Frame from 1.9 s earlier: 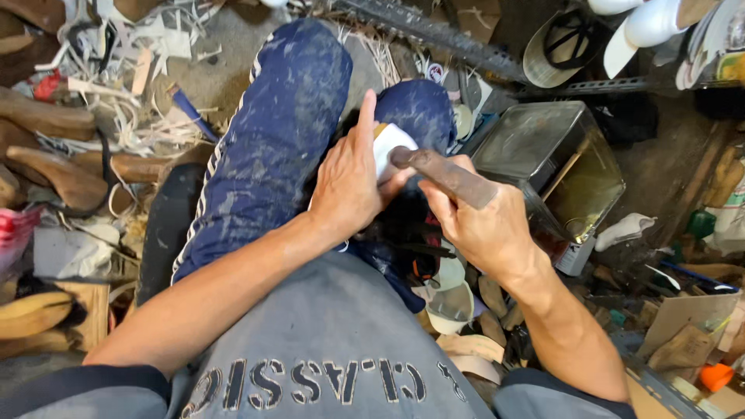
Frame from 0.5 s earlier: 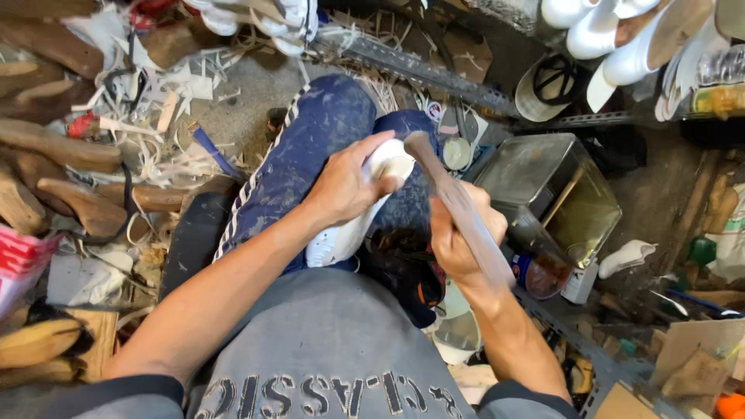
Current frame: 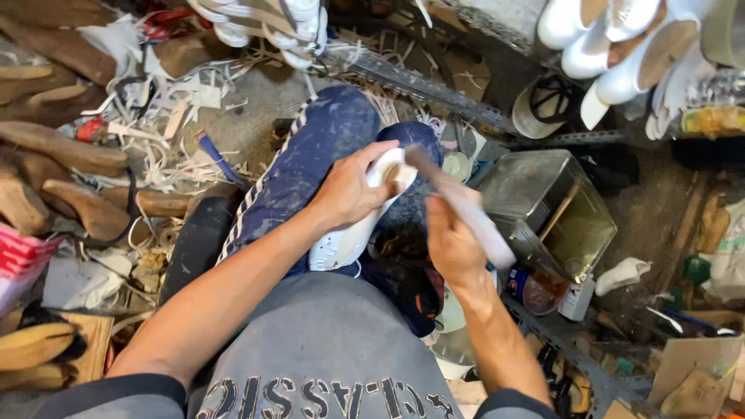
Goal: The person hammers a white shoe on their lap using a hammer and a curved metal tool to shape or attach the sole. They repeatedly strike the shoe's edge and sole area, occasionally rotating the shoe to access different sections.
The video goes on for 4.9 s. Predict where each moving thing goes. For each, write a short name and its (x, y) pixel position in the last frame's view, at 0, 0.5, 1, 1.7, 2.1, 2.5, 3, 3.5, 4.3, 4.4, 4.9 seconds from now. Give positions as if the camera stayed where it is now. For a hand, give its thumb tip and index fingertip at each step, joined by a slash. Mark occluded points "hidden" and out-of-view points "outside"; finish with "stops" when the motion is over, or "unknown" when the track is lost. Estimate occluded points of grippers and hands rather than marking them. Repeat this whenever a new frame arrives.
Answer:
white shoe on a wooden last: (361, 212) (364, 212) (364, 218) (376, 192) (378, 191) (382, 196) (374, 198) (403, 194) (382, 193) stops
cobbler's hammer with wooden handle: (461, 209) (457, 200) (436, 238) (498, 270) (501, 261) (485, 255) (524, 241) (504, 257) (467, 243) (483, 251) (483, 238)
left hand: (400, 182)/(399, 138) (369, 141)/(396, 141) (380, 175)/(395, 150) (386, 213)/(415, 149) (393, 202)/(415, 152) (398, 186)/(421, 161) (426, 216)/(409, 172) (431, 183)/(411, 169) (416, 173)/(402, 172) stops
right hand: (426, 195)/(430, 197) (430, 194)/(434, 185) (404, 230)/(409, 246) (480, 263)/(472, 260) (478, 239)/(479, 228) (474, 248)/(472, 239) (498, 236)/(499, 233) (487, 252)/(480, 245) (444, 236)/(455, 219) (456, 239)/(459, 227) (458, 231)/(465, 217)

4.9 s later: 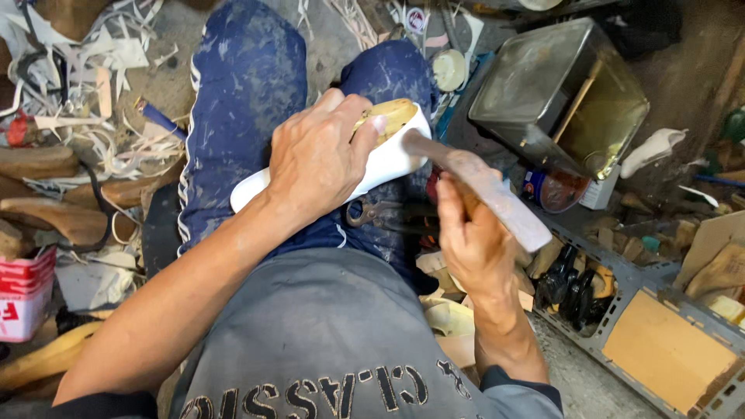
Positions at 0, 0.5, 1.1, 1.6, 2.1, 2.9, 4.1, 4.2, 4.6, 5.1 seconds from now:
white shoe on a wooden last: (340, 159) (340, 159) (348, 159) (344, 155) (346, 146) (380, 159) (256, 133) (261, 136) (281, 152) (274, 158)
cobbler's hammer with wooden handle: (477, 190) (513, 178) (539, 167) (500, 190) (518, 199) outside outside stops
dark metal pincers: (393, 215) (393, 215) (393, 215) (393, 215) (393, 215) (393, 215) (398, 253) (392, 248) (357, 199) (336, 176)
left hand: (375, 120)/(361, 122) (370, 112)/(361, 114) (376, 113)/(366, 114) (376, 110)/(364, 117) (359, 95)/(361, 111) (389, 197)/(439, 96) (198, 98)/(191, 35) (183, 96)/(192, 37) (258, 178)/(251, 80) (255, 198)/(264, 111)
right hand: (444, 187)/(453, 165) (476, 171)/(471, 142) (470, 157)/(470, 129) (450, 173)/(433, 150) (464, 177)/(472, 174) outside (407, 242)/(399, 255) (399, 268)/(363, 255) (356, 225)/(351, 228) (357, 201)/(346, 216)

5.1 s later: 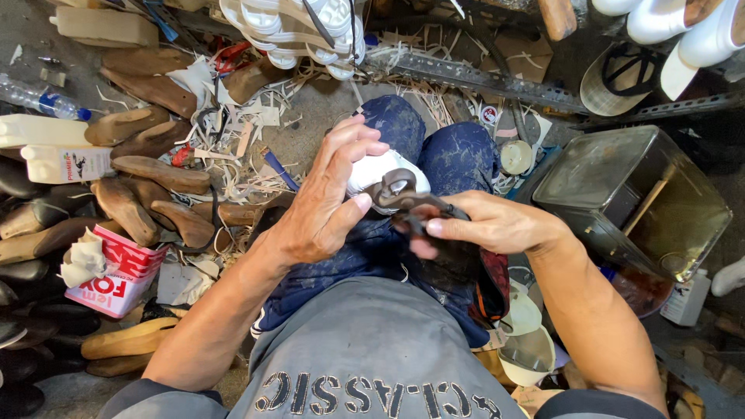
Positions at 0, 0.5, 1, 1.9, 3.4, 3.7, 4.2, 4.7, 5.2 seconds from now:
white shoe on a wooden last: (384, 177) (396, 188) (375, 179) (384, 184) (387, 184) (392, 183) (398, 182) (398, 180) (394, 171)
cobbler's hammer with wooden handle: (556, 16) (556, 16) hidden hidden hidden hidden hidden hidden outside
dark metal pincers: (417, 205) (452, 228) (423, 232) (428, 231) (413, 249) (416, 229) (410, 246) (446, 269) (446, 269)
left hand: (367, 200)/(385, 147) (393, 209)/(411, 173) (373, 198)/(390, 172) (376, 206)/(392, 184) (383, 207)/(395, 188) (378, 200)/(385, 176) (389, 202)/(394, 181) (406, 201)/(409, 170) (417, 180)/(409, 141)
right hand: (432, 222)/(419, 237) (507, 252)/(481, 224) (475, 252)/(465, 244) (478, 238)/(453, 218) (436, 275)/(431, 248) (425, 248)/(417, 231) (417, 262)/(418, 256) (471, 252)/(465, 230) outside

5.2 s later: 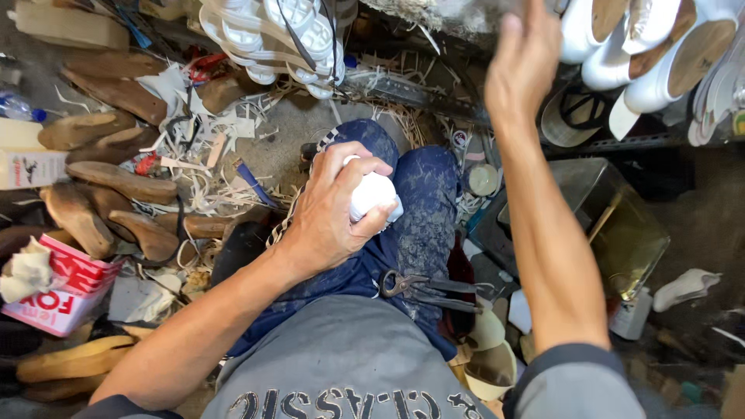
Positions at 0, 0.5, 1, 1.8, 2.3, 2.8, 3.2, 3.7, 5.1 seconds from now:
white shoe on a wooden last: (372, 196) (376, 188) (375, 190) (397, 206) (414, 194) (403, 192) (393, 198) (380, 201) (397, 219)
cobbler's hammer with wooden handle: (534, 12) (482, 229) (488, 219) (477, 210) (416, 208) (468, 221) (438, 203) (536, 234) (531, 262)
left hand: (394, 205)/(388, 168) (399, 205)/(387, 147) (397, 205)/(379, 138) (374, 191)/(370, 165) (402, 201)/(380, 158) (399, 193)/(377, 160) (399, 195)/(377, 164) (405, 209)/(388, 168) (418, 244)/(416, 194)
right hand: (510, 25)/(511, 19) (443, 232)/(439, 206) (448, 220)/(448, 205) (445, 215)/(437, 211) (382, 204)/(400, 206) (426, 209)/(429, 211) (410, 201)/(412, 202) (484, 238)/(467, 269) (480, 260)/(486, 239)

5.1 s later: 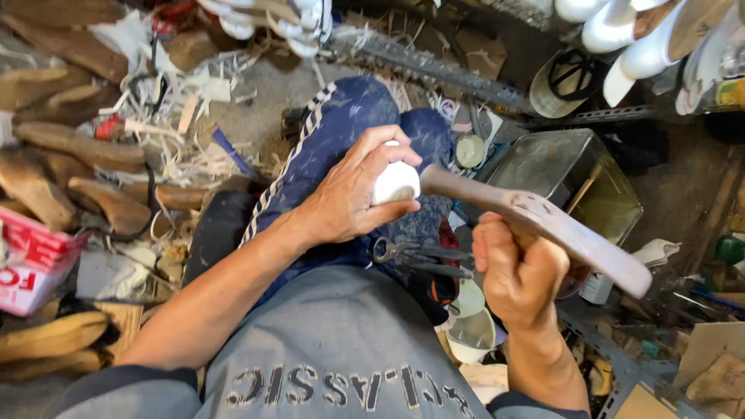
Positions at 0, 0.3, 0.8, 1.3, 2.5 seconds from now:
white shoe on a wooden last: (393, 183) (402, 185) (382, 181) (380, 170) (407, 165)
cobbler's hammer with wooden handle: (533, 223) (557, 211) (527, 231) (490, 206) outside
left hand: (416, 210)/(414, 156) (413, 220)/(391, 132) (427, 193)/(429, 166) (428, 182)/(418, 156) (423, 161)/(410, 123)
right hand: (482, 223)/(487, 202) (528, 210)/(518, 215) (506, 228)/(504, 214) (461, 195)/(472, 175) (509, 87)/(518, 55)

